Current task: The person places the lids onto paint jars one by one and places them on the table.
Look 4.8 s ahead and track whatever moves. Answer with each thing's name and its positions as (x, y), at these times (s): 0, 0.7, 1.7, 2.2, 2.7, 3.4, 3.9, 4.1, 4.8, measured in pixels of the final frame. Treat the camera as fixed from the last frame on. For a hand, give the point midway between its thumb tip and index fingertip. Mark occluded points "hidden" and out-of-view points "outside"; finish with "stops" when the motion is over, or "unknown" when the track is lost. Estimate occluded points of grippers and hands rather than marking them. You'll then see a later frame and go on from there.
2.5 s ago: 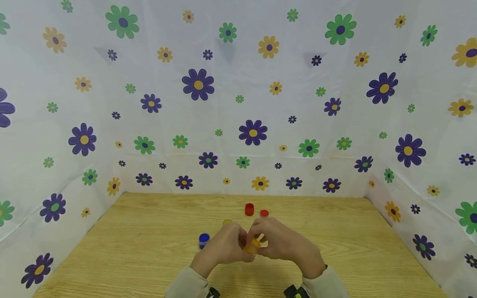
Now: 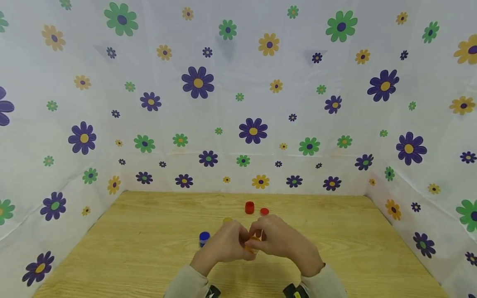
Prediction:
orange-yellow paint jar: (249, 248) (250, 247) (250, 247) (250, 248) (250, 249) (249, 247) (249, 246) (249, 244) (235, 226)
orange-yellow jar lid: (253, 240) (254, 242) (253, 241) (255, 243) (255, 243) (254, 242) (255, 241) (255, 239) (238, 222)
left hand: (245, 248) (245, 247) (246, 248) (246, 248) (246, 249) (245, 247) (247, 246) (247, 245) (234, 226)
right hand: (240, 237) (242, 242) (244, 238) (244, 243) (244, 241) (242, 241) (242, 240) (243, 239) (251, 226)

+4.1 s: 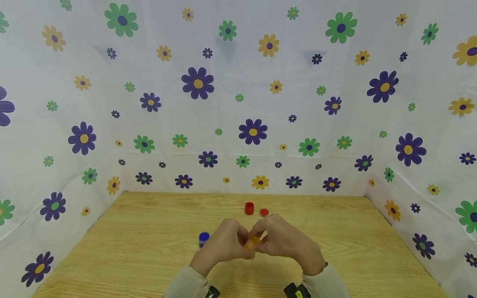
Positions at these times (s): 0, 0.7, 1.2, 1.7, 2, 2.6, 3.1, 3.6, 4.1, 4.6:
orange-yellow paint jar: (249, 245) (235, 227) (242, 228) (252, 238) (256, 242) (258, 245) stops
orange-yellow jar lid: (254, 240) (237, 223) (244, 225) (253, 235) (256, 239) stops
left hand: (247, 245) (234, 226) (238, 228) (245, 237) (249, 241) (250, 242) (240, 206) (244, 203) (241, 202) (242, 214)
right hand: (242, 239) (250, 227) (252, 226) (254, 226) (254, 226) (254, 226) (257, 226) (258, 227) (258, 226) (263, 221)

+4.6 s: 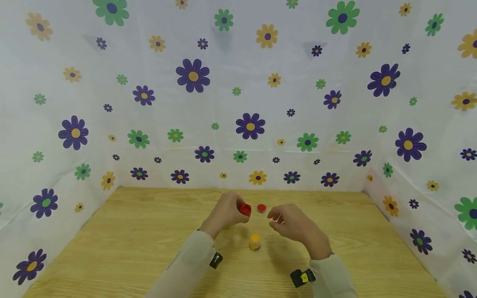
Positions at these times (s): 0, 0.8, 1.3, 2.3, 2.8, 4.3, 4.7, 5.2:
red paint jar: (245, 210) (243, 233) (245, 232) (250, 237) stops
red jar lid: (262, 208) (261, 209) (260, 210) (260, 227) (257, 230) stops
left hand: (239, 210) (239, 233) (241, 232) (247, 236) stops
right hand: (260, 218) (249, 208) (248, 209) (247, 225) (245, 228) (242, 231) stops

